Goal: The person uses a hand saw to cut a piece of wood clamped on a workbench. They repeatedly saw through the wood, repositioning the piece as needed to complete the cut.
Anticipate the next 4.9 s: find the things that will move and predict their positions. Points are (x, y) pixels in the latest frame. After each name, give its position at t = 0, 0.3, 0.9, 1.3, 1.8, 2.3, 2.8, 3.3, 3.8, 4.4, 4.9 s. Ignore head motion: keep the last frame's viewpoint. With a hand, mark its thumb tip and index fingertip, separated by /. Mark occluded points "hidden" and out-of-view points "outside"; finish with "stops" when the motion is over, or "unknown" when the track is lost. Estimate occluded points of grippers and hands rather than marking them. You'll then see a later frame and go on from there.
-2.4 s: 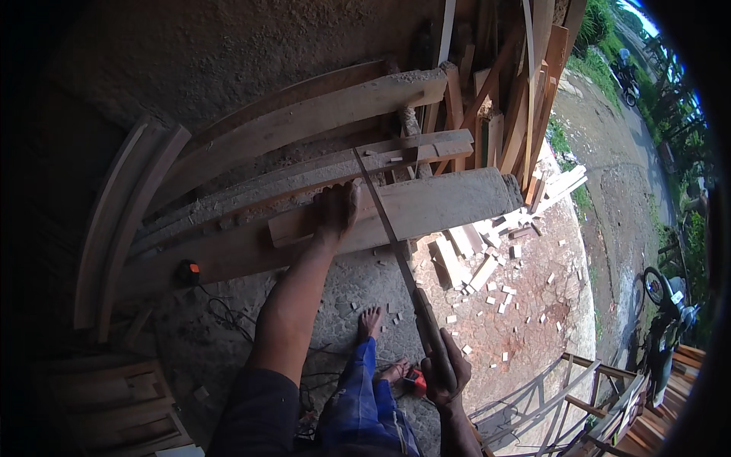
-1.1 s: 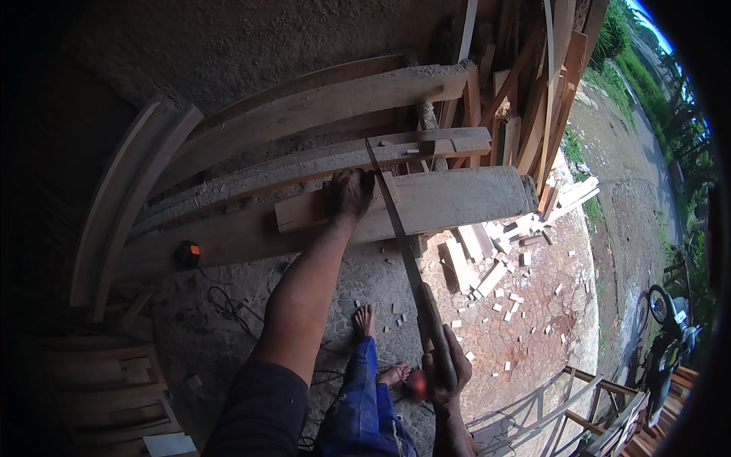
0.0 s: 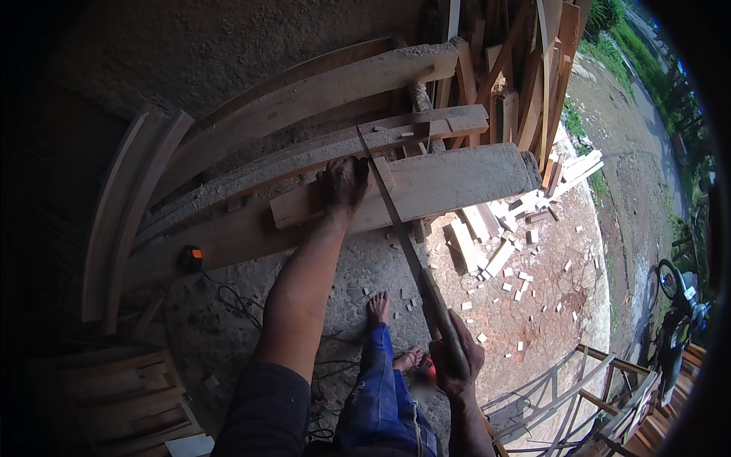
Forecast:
hand saw: (413, 254) (408, 227) (409, 247) (423, 293) (424, 293) (422, 294) (423, 289) (421, 292) (420, 287) (401, 233) (401, 231)
left hand: (364, 161)/(357, 169) (362, 167)/(358, 170) (358, 165)/(356, 166) (357, 161)/(354, 163) (358, 165)/(355, 167) (356, 165)/(353, 166) (356, 164)/(352, 168) (353, 166)/(350, 165) (350, 168)/(348, 167) (360, 167)/(356, 167) (359, 168)/(357, 166)
right hand: (431, 341)/(450, 311) (414, 294)/(436, 258) (419, 321)/(439, 290) (436, 375)/(457, 348) (439, 375)/(457, 352) (437, 375)/(455, 354) (438, 373)/(455, 350) (435, 371)/(452, 352) (435, 363)/(449, 344) (416, 309)/(433, 284) (416, 308)/(433, 282)

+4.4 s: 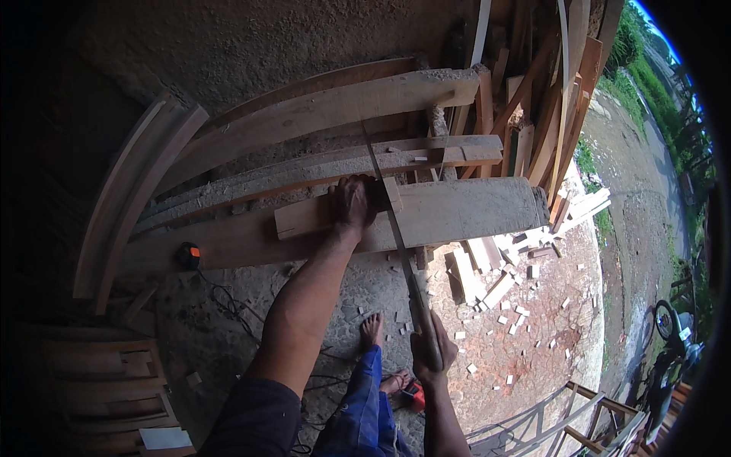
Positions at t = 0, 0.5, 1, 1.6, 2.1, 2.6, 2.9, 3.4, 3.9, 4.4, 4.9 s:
hand saw: (405, 259) (405, 257) (407, 275) (403, 227) (404, 222) (404, 229) (426, 304) (438, 294) (419, 293) (421, 285) (421, 296)
left hand: (371, 188)/(368, 187) (370, 188)/(369, 186) (360, 190)/(360, 186) (372, 185)/(371, 182) (372, 189)/(372, 187) (371, 189)/(371, 187) (365, 181)/(361, 180) (376, 231)/(360, 190) (362, 216)/(358, 197) (362, 219)/(357, 203) (355, 216)/(353, 195)
right hand: (412, 337)/(431, 314) (412, 335)/(432, 312) (416, 352)/(434, 332) (410, 293)/(427, 268) (406, 288)/(426, 261) (409, 294)/(426, 267) (436, 390)/(456, 372) (441, 386)/(464, 358) (424, 381)/(449, 347) (433, 376)/(455, 338) (432, 386)/(454, 351)

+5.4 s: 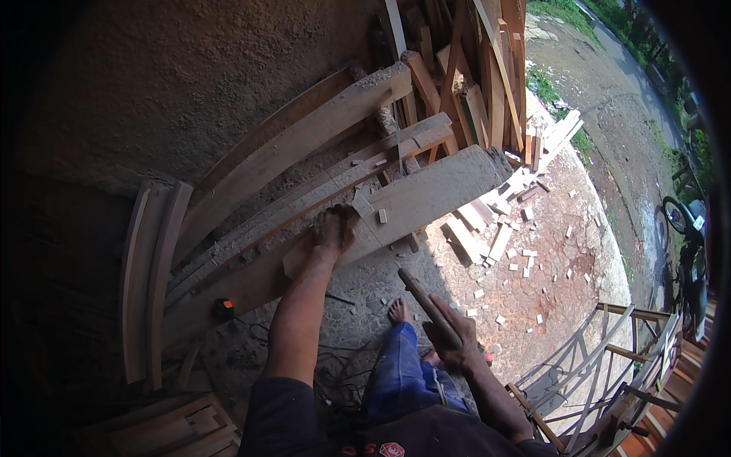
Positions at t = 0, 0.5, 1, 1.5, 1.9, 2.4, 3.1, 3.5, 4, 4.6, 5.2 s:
hand saw: (393, 260) (378, 238) (452, 223) (448, 253) (423, 265) (412, 268) (411, 271) (407, 272) (404, 268) (408, 270) (410, 272)
short wooden block: (327, 238) (324, 235) (401, 252) (337, 221) (332, 230) stops
left hand: (349, 229)/(340, 212) (345, 225)/(339, 208) (432, 229)/(424, 209) (362, 209)/(351, 191) (354, 201)/(347, 201) (355, 200)/(350, 203) stops
right hand: (427, 330)/(433, 297) (409, 305)/(418, 273) (479, 334)/(505, 307) (473, 347)/(496, 315) (449, 336)/(467, 306) (440, 333)/(450, 306) (437, 335)/(450, 308) (431, 339)/(445, 312) stops

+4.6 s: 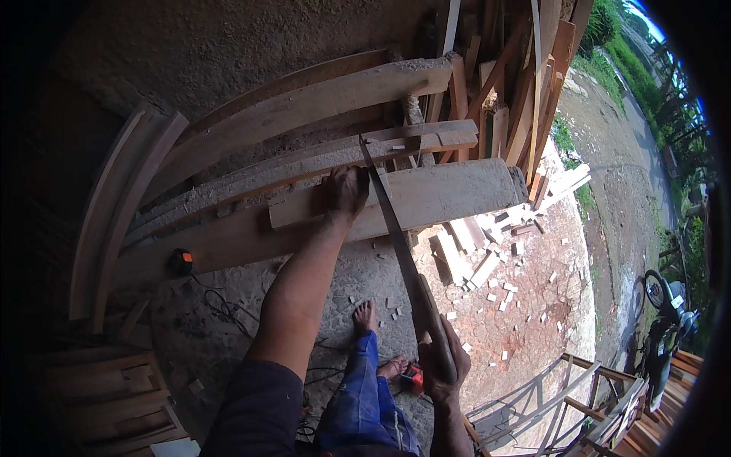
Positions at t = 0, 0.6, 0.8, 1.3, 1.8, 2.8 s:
hand saw: (408, 265) (408, 269) (405, 272) (401, 282) (409, 290) (402, 282)
right hand: (419, 345)/(444, 317) (419, 345)/(437, 318) (417, 353)/(437, 325) (411, 363)/(432, 336) (415, 371)/(435, 345) (411, 359)/(428, 339)

